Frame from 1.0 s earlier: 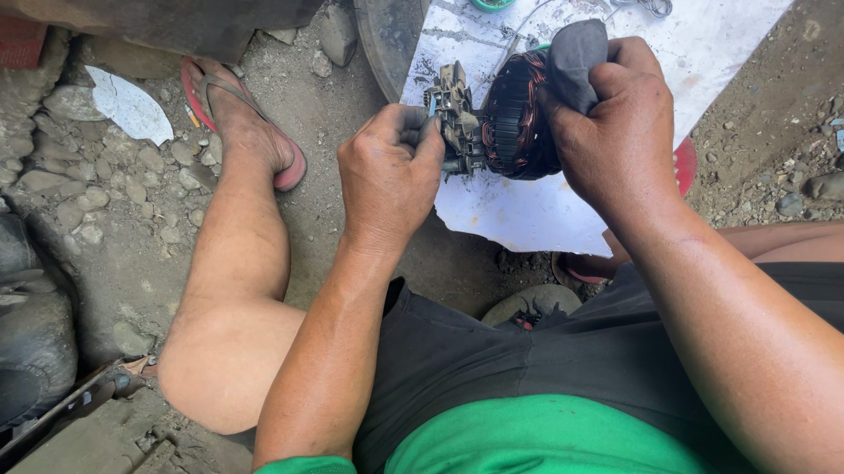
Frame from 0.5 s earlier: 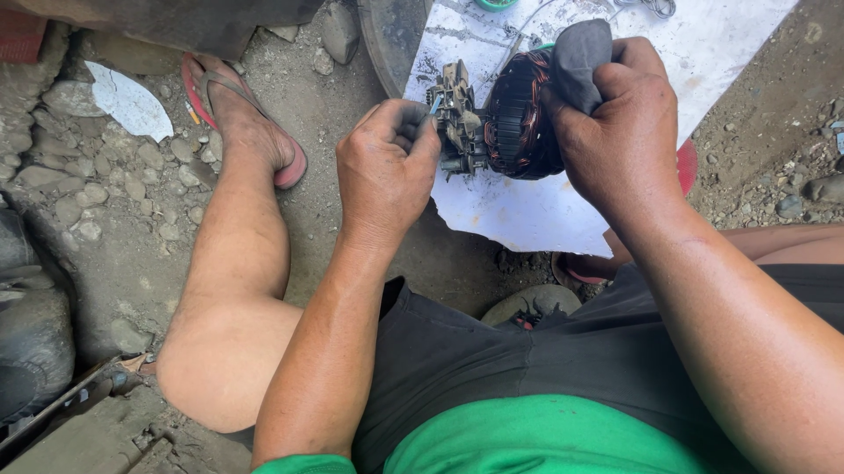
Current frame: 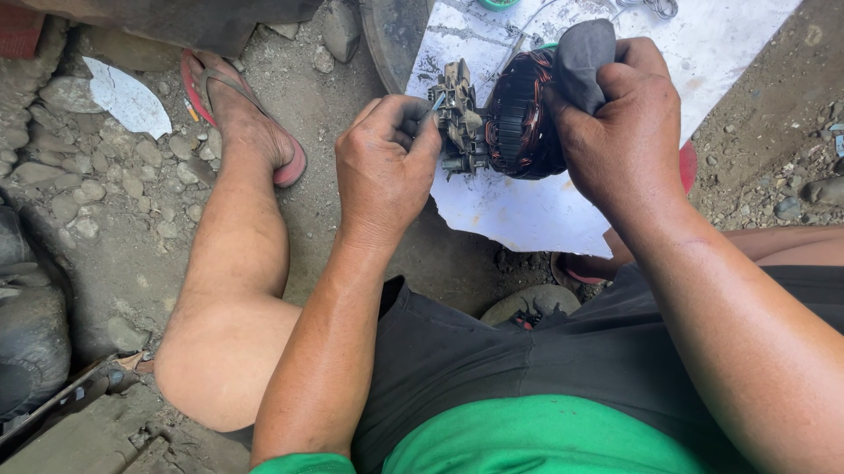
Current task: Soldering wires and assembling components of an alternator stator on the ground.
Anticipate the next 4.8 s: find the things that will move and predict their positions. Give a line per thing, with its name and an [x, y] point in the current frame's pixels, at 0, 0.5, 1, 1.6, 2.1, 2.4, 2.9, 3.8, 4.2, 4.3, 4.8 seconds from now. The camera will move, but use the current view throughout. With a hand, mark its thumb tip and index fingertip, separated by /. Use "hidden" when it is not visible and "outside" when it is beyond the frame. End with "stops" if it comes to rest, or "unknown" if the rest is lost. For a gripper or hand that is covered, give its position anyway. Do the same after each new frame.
dark gray rag: [585, 62] [586, 62] [586, 61] [586, 62] [585, 63] [587, 60] [587, 61] outside outside outside outside
left hand: [429, 120]/[429, 124] [426, 121]/[427, 127] [426, 119]/[426, 127] [429, 119]/[427, 127] [428, 120]/[426, 128] [424, 116]/[423, 125] [424, 115]/[426, 122] outside outside outside outside
right hand: [552, 91]/[573, 110] [552, 93]/[570, 107] [551, 92]/[573, 109] [552, 92]/[567, 106] [551, 92]/[571, 107] [551, 90]/[571, 108] [551, 91]/[572, 108] outside outside outside [659, 7]/[657, 5]

